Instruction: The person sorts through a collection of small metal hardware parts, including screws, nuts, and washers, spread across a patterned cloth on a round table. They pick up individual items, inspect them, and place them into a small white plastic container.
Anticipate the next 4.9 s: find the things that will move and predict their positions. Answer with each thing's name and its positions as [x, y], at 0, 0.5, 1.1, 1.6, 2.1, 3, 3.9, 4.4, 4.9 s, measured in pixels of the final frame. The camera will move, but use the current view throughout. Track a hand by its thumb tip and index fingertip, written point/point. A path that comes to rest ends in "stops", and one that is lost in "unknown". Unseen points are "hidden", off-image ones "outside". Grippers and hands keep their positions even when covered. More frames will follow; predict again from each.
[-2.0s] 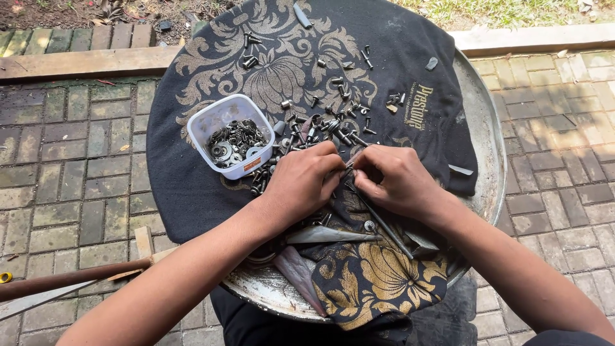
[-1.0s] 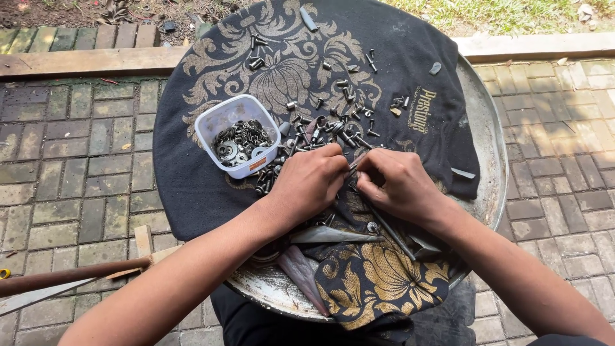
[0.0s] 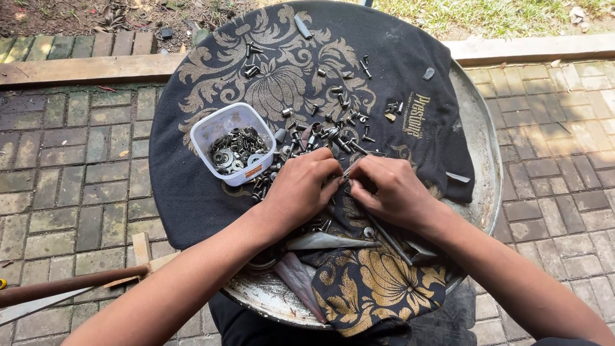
right hand: [352, 179]/[353, 180] [364, 171]/[364, 169] [358, 175]/[357, 174] [357, 174]/[357, 174] [358, 176]/[359, 174] [357, 177]/[358, 176] [358, 176]/[358, 174] [360, 166]/[359, 164] [359, 173]/[360, 170]

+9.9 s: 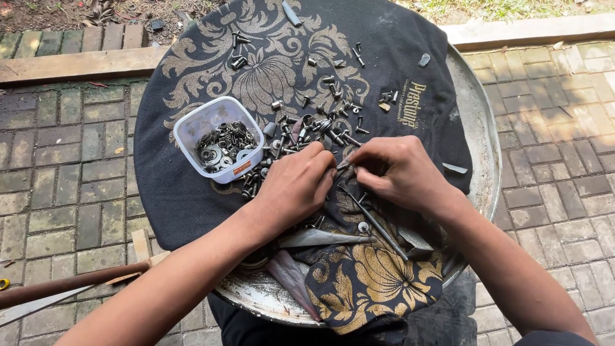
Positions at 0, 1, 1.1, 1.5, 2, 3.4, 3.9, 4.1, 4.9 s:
thin metal rod tool: [375, 224] [375, 224] [375, 224] [375, 224] [375, 224] [375, 224] [378, 227] [384, 223] [380, 139]
right hand: [357, 169]/[350, 165] [349, 171]/[348, 169] [348, 171]/[348, 171] [347, 172]/[347, 170] [348, 172]/[347, 170] [347, 172]/[348, 170] [354, 208]/[368, 196] [363, 194]/[373, 197] [367, 143]/[363, 151]

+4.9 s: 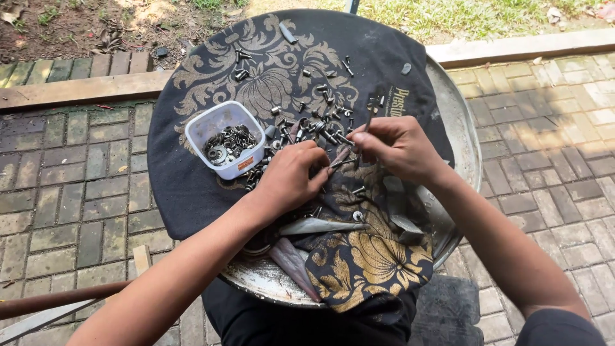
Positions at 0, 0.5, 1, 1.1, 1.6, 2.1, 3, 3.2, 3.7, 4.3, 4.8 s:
thin metal rod tool: [366, 131] [382, 142] [376, 147] [379, 142] [378, 152] [380, 161] [384, 181] [381, 182] [382, 174] stops
right hand: [356, 136]/[353, 144] [358, 150]/[356, 147] [358, 153]/[356, 157] [359, 152]/[357, 159] [356, 160]/[357, 158] [358, 165]/[363, 165] [359, 179]/[369, 180] [356, 177]/[368, 179] [357, 173]/[367, 173] [356, 164]/[369, 170] [353, 164]/[365, 169]

